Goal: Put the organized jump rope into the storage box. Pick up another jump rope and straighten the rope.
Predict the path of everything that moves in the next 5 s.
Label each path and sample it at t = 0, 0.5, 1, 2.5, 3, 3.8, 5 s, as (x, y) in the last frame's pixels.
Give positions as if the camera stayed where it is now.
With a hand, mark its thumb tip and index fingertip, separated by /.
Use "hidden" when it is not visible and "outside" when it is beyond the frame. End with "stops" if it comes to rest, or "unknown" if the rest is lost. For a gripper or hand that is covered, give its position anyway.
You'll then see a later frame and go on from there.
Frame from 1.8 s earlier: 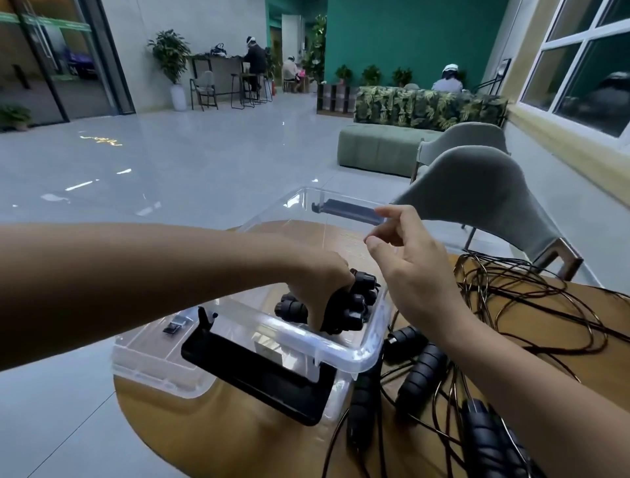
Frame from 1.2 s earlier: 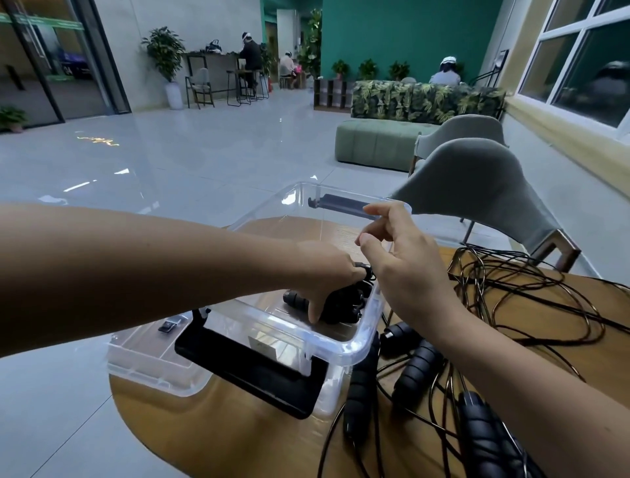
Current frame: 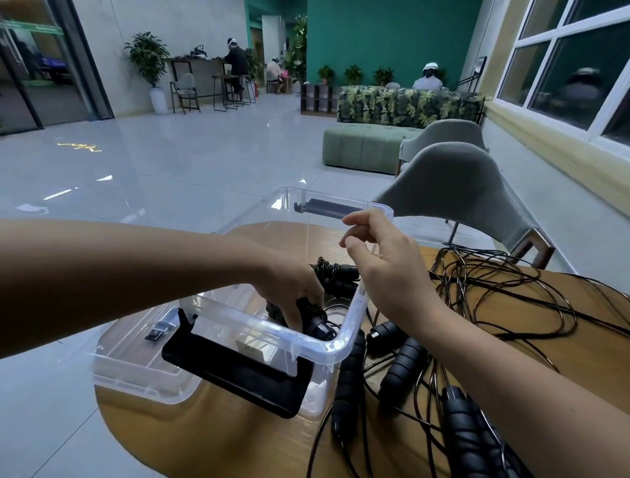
bundled black jump rope: (303, 319) (265, 348) (255, 364) hidden (300, 391) stops
left hand: (301, 327)/(319, 310) (282, 335)/(285, 338) (288, 344)/(296, 350) (617, 356)/(587, 351) (577, 433)/(569, 426) outside outside/(604, 373)
right hand: (353, 237)/(345, 226) (352, 237)/(342, 228) (345, 241)/(335, 235) (629, 370)/(619, 361) outside outside outside

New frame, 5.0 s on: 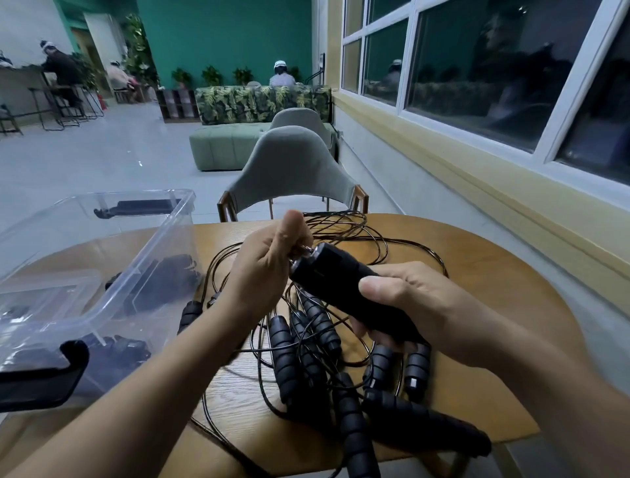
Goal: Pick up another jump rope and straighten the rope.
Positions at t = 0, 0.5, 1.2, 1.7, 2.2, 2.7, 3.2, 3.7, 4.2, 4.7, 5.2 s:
black jump rope with foam handles: (356, 294) (335, 236) (385, 217) (414, 213) (344, 304) (342, 340) (314, 341) (381, 247) (389, 233) (358, 313) (348, 352)
right hand: (361, 281)/(357, 315) (348, 222)/(321, 239) (409, 183)/(369, 206) (415, 206)/(424, 221) (365, 289)/(375, 306) (355, 341)/(328, 335) (339, 320)/(334, 344) (419, 212)/(364, 249) (402, 215)/(395, 205) (359, 267)/(377, 317) (360, 314)/(399, 353)

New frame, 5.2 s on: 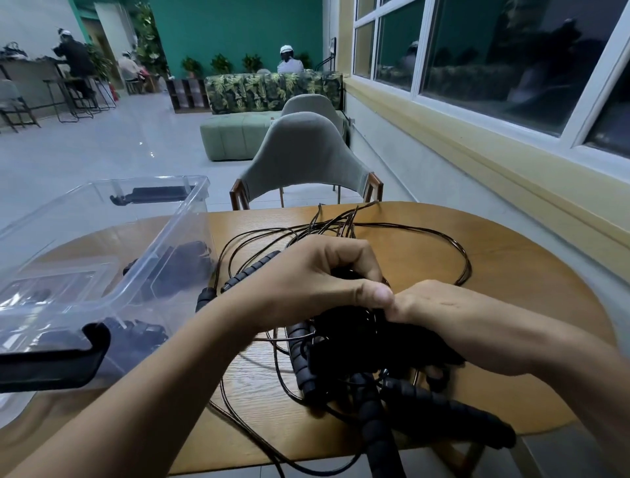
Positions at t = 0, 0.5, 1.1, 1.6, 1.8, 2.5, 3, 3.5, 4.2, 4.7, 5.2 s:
black jump rope with foam handles: (379, 337) (414, 239) (398, 214) (377, 285) (376, 317) (401, 298) (425, 192) (412, 187) (388, 299) (410, 278) (397, 191)
left hand: (377, 297)/(362, 295) (375, 244)/(375, 284) (395, 268)/(367, 281) (389, 295)/(366, 294) (390, 314)/(365, 298) (352, 270)/(337, 299) (375, 244)/(373, 271) (377, 246)/(361, 272) (396, 283)/(357, 269) (351, 266)/(352, 259) (372, 226)/(363, 249)
right hand: (383, 301)/(424, 341) (453, 241)/(395, 259) (427, 203)/(430, 224) (377, 269)/(393, 279) (376, 295)/(392, 306) (423, 246)/(428, 280) (465, 172)/(411, 189) (436, 190)/(436, 196) (394, 277)/(397, 291) (427, 229)/(417, 259) (441, 178)/(395, 194)

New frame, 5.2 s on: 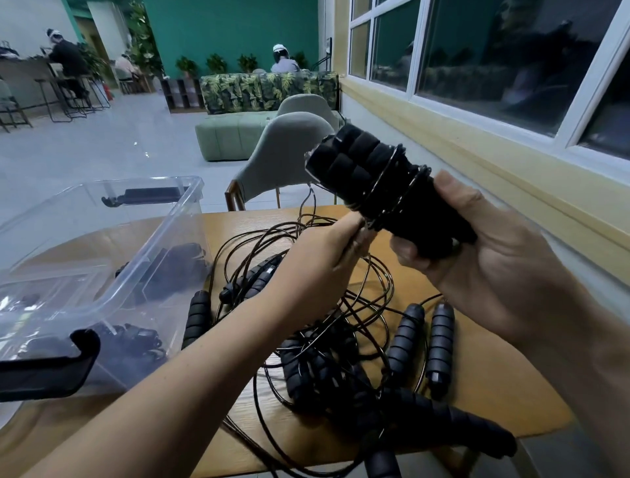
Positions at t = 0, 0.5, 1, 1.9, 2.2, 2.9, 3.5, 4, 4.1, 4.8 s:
black jump rope with foam handles: (394, 192) (420, 167) (389, 235) (414, 290) (415, 252) (451, 180) (439, 188) (446, 151) (444, 128) (393, 148)
black jump rope with foam handles: (422, 346) (422, 346) (422, 346) (422, 346) (422, 346) (422, 346) (422, 346) (457, 342) (448, 336) (424, 328)
tangled bunch of black jump ropes: (313, 350) (315, 351) (318, 351) (322, 359) (318, 356) (303, 342) (310, 342) (309, 315) (304, 295) (291, 283)
left hand: (369, 227)/(360, 250) (373, 238)/(358, 253) (365, 242)/(349, 247) (368, 238)/(361, 227) (347, 229)/(336, 229) (324, 248)/(315, 241) (330, 289)/(323, 258) (307, 236)/(310, 222) (298, 206)/(299, 197) (278, 213)/(293, 198)
right hand: (438, 179)/(392, 195) (446, 169)/(445, 175) (382, 232)/(392, 230) (401, 260)/(412, 273) (418, 209)/(427, 238) (475, 156)/(460, 166) (471, 155)/(465, 178) (482, 116)/(470, 143) (478, 90)/(472, 121) (422, 119)/(414, 141)

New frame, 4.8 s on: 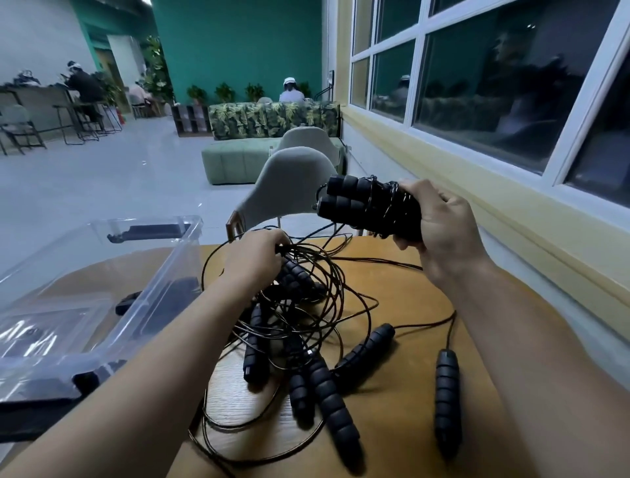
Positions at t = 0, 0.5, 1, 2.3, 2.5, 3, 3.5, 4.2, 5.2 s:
black jump rope with foam handles: (376, 207) (404, 191) (447, 186) (473, 170) (489, 163) (467, 174) (466, 174) (490, 165) (469, 171)
tangled bunch of black jump ropes: (283, 325) (300, 344) (305, 348) (298, 331) (299, 329) (303, 332) (305, 332) (301, 332) (301, 335)
left hand: (273, 255)/(288, 240) (335, 265)/(310, 264) (322, 276)/(328, 267) (372, 305)/(367, 292) (350, 275)/(352, 275) (360, 258)/(358, 239) (406, 274)/(402, 268) (342, 245)/(344, 245) (365, 311)/(384, 283)
right hand: (401, 182)/(395, 202) (435, 166)/(425, 185) (480, 162)/(475, 181) (515, 151)/(508, 173) (531, 147)/(528, 170) (513, 152)/(507, 179) (511, 152)/(493, 179) (535, 147)/(530, 171) (514, 147)/(503, 174)

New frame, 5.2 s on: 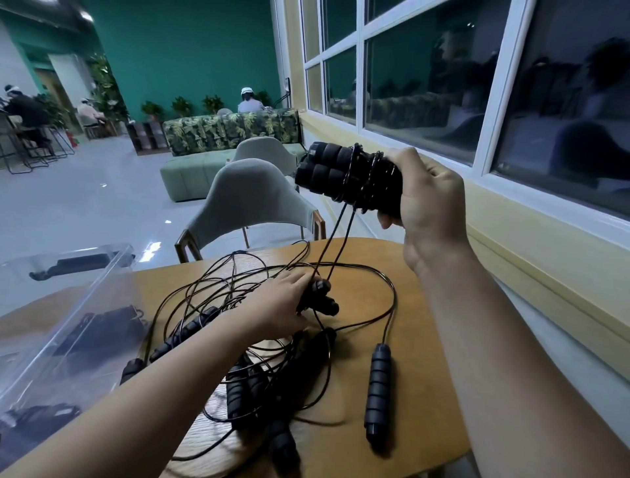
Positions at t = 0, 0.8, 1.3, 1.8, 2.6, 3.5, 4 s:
black jump rope with foam handles: (356, 178) (390, 159) (372, 166) (367, 167) (348, 185) (402, 202) (363, 314)
tangled bunch of black jump ropes: (241, 350) (244, 342) (244, 344) (243, 347) (241, 351) (219, 343) (224, 362)
left hand: (302, 317)/(318, 287) (255, 256)/(241, 253) (244, 270)/(235, 246) (309, 293)/(300, 293) (299, 292)/(283, 299) (217, 214)/(218, 224) (232, 298)/(225, 295)
right hand: (390, 153)/(384, 179) (425, 144)/(420, 162) (410, 144)/(402, 168) (404, 145)/(400, 171) (386, 158)/(379, 189) (438, 173)/(429, 199) (373, 281)/(378, 302)

